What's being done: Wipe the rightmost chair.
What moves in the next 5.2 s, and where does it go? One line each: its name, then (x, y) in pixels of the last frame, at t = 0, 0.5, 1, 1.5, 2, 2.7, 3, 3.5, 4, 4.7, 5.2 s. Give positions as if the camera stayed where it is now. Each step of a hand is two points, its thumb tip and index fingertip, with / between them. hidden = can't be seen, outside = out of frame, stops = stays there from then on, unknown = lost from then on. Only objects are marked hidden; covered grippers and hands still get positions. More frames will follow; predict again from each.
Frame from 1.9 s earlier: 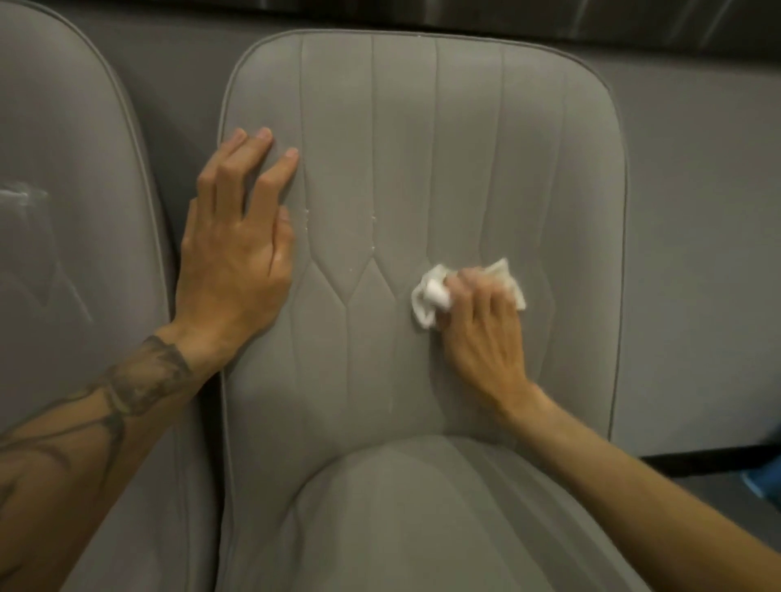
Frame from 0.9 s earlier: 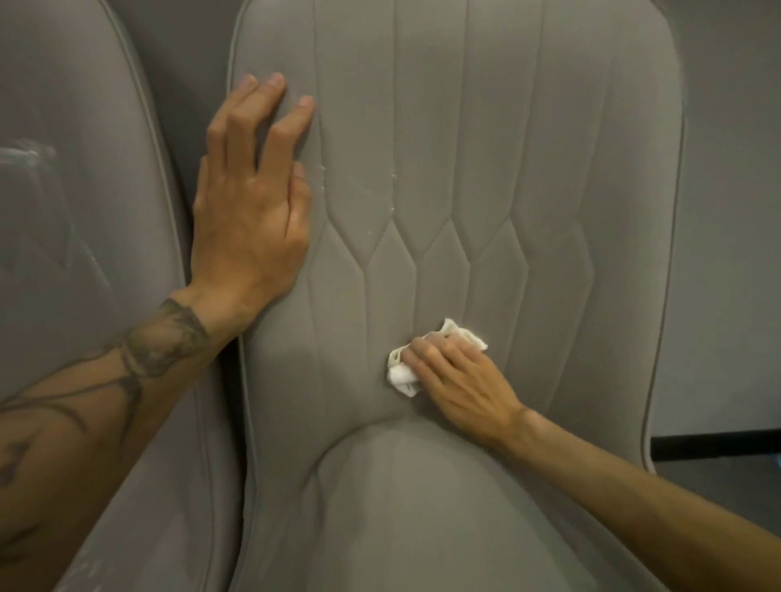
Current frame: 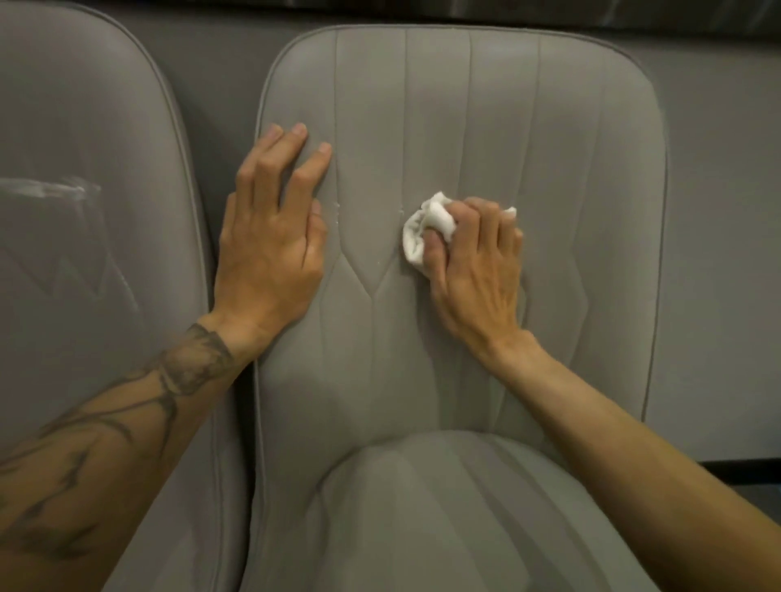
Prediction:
crumpled white cloth: (444, 227) (432, 160) (387, 198) (386, 218) (401, 173) (358, 197) (344, 163) (333, 199) (302, 189) (288, 84) (288, 199)
left hand: (304, 201)/(311, 141) (307, 205)/(315, 144) (302, 237)/(299, 170) (298, 239)/(292, 173) (293, 238)/(290, 176) (293, 238)/(291, 177) (294, 239)/(291, 175) (289, 244)/(276, 172) (277, 238)/(256, 175) (282, 310)/(244, 244) (284, 420)/(245, 352)
right hand: (436, 232)/(450, 205) (426, 159)/(444, 139) (383, 194)/(391, 174) (380, 219)/(387, 194) (399, 172)/(414, 155) (343, 213)/(364, 169) (335, 173)/(350, 138) (330, 208)/(336, 176) (298, 196)/(304, 168) (279, 78)/(301, 68) (294, 201)/(308, 185)

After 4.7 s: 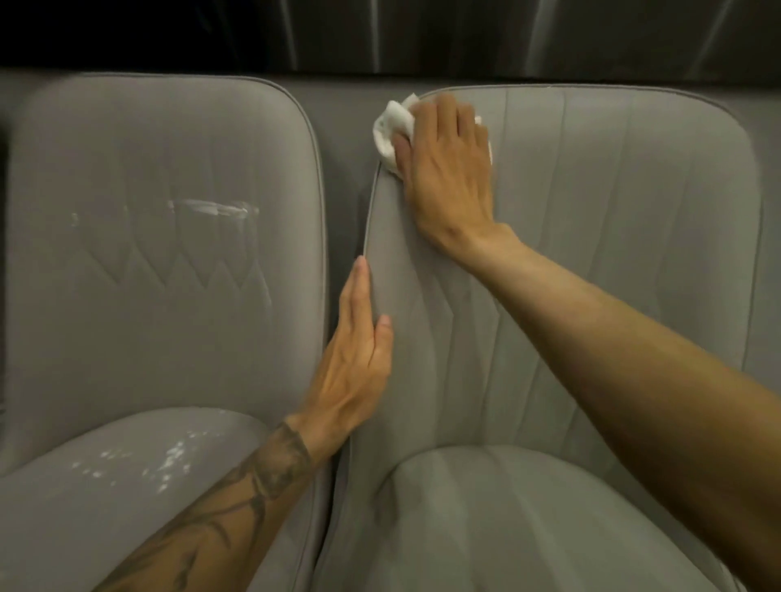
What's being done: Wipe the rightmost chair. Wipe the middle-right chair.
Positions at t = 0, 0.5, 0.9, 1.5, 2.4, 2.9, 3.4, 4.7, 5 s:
crumpled white cloth: (408, 134) (396, 224) (381, 314) (238, 542) (234, 499) (168, 546) outside outside (205, 556)
left hand: (382, 315)/(358, 258) (374, 408)/(348, 347) (373, 462)/(344, 385) (141, 575)/(176, 545) outside outside stops
right hand: (404, 131)/(419, 121) (402, 227)/(413, 213) (379, 317)/(386, 295) (239, 530)/(255, 536) (244, 490)/(254, 489) (161, 542)/(187, 539) outside outside (203, 552)/(227, 565)

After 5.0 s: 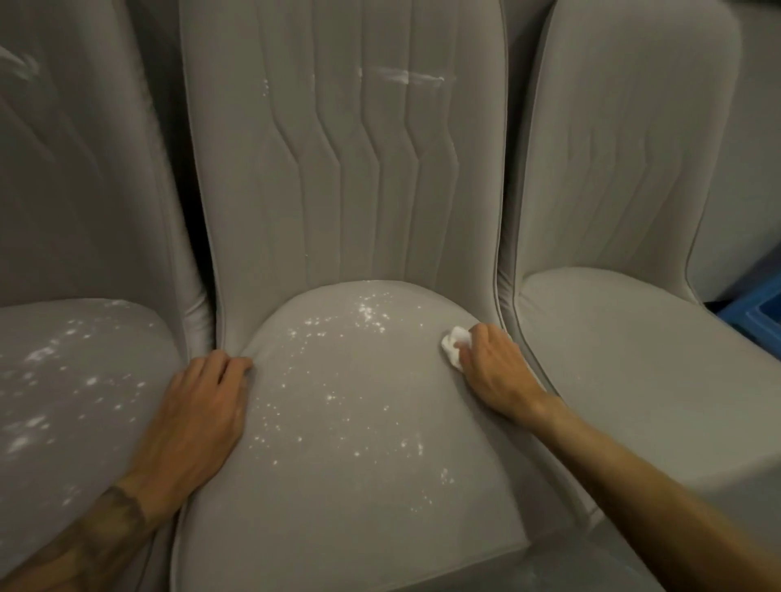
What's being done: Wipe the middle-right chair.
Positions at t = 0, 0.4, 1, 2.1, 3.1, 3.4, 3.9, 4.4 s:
crumpled white cloth: (460, 348) (454, 332) (402, 325) (337, 317) (340, 304) (281, 338) (292, 320) (245, 381)
left hand: (236, 383)/(245, 371) (234, 388)/(246, 372) (235, 385)/(247, 372) (237, 388)/(252, 374) (234, 386)/(248, 378) (228, 381)/(239, 388) (216, 385)/(223, 388) (214, 389)/(223, 389)
right hand: (467, 342)/(475, 349) (463, 337)/(472, 345) (412, 322)/(415, 321) (349, 314)/(353, 313) (349, 294)/(353, 293) (289, 329)/(296, 326) (300, 310)/(305, 309) (242, 372)/(255, 369)

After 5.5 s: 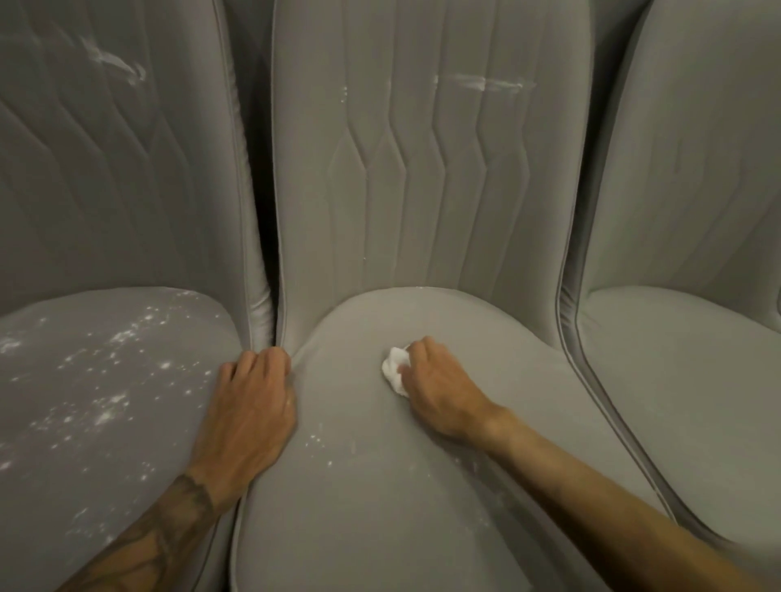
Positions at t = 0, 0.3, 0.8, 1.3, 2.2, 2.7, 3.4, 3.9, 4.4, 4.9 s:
crumpled white cloth: (400, 370) (415, 371) (482, 370) (496, 426) (439, 455) (357, 468) (320, 413) (261, 473) (267, 436) (241, 575)
left hand: (277, 383)/(283, 387) (280, 385)/(283, 389) (274, 403)/(284, 394) (281, 431)/(281, 425) (275, 431)/(275, 434) (248, 455)/(234, 423) (230, 450)/(232, 425) (230, 478)/(230, 427) (224, 472)/(233, 425) (216, 473)/(232, 425)
right hand: (406, 359)/(414, 359) (424, 362)/(433, 364) (488, 360)/(496, 356) (513, 423)/(516, 427) (458, 471)/(456, 468) (371, 472)/(375, 475) (330, 414)/(336, 417) (263, 466)/(278, 462) (270, 422)/(284, 418) (240, 568)/(256, 552)

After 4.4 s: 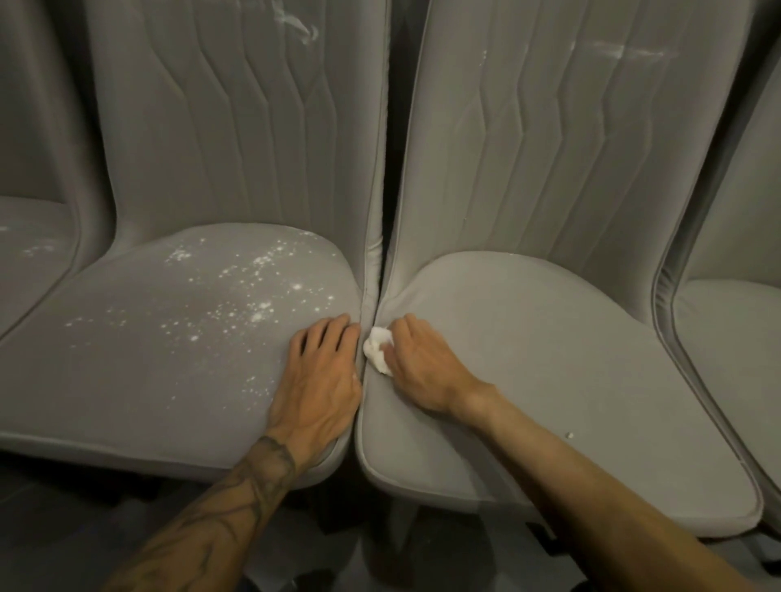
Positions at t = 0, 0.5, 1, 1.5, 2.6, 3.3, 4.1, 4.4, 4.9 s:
crumpled white cloth: (382, 349) (371, 437) (413, 412) (461, 442) (441, 349) (510, 261) (483, 256) (529, 257) (523, 260)
left hand: (351, 368)/(350, 339) (345, 367)/(350, 339) (351, 368)/(351, 342) (351, 367)/(348, 345) (363, 356)/(351, 342) (414, 286)/(399, 287) (415, 280)/(402, 265) stops
right hand: (387, 337)/(394, 338) (374, 430)/(379, 427) (419, 404)/(426, 405) (474, 443)/(476, 442) (449, 337)/(452, 344) (521, 255)/(523, 255) (487, 252)/(483, 252) (542, 275)/(540, 269) (531, 255)/(534, 256)

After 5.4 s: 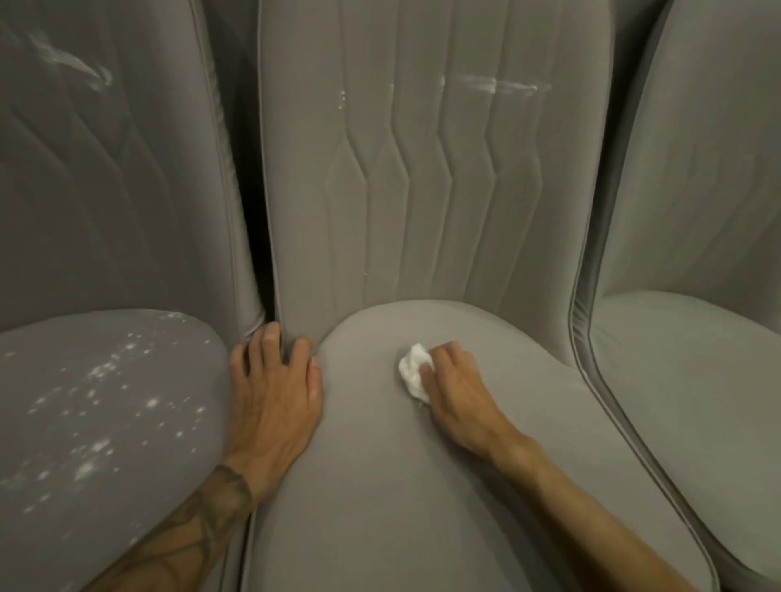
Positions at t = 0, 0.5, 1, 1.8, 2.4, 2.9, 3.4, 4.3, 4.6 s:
crumpled white cloth: (419, 372) (344, 419) (285, 534) (320, 422) (338, 338) (351, 273) (498, 17) (503, 5) (492, 44)
left hand: (305, 360)/(295, 352) (282, 373)/(286, 350) (248, 414)/(250, 395) (265, 404)/(265, 380) (280, 361)/(272, 342) (295, 235)/(271, 179) (310, 58)/outside (328, 23)/outside (328, 26)/outside
right hand: (429, 363)/(429, 370) (352, 408)/(353, 415) (287, 527)/(285, 512) (328, 417)/(330, 411) (347, 334)/(349, 328) (356, 264)/(354, 276) (502, 20)/(514, 10) (503, 9)/outside (492, 45)/(503, 21)

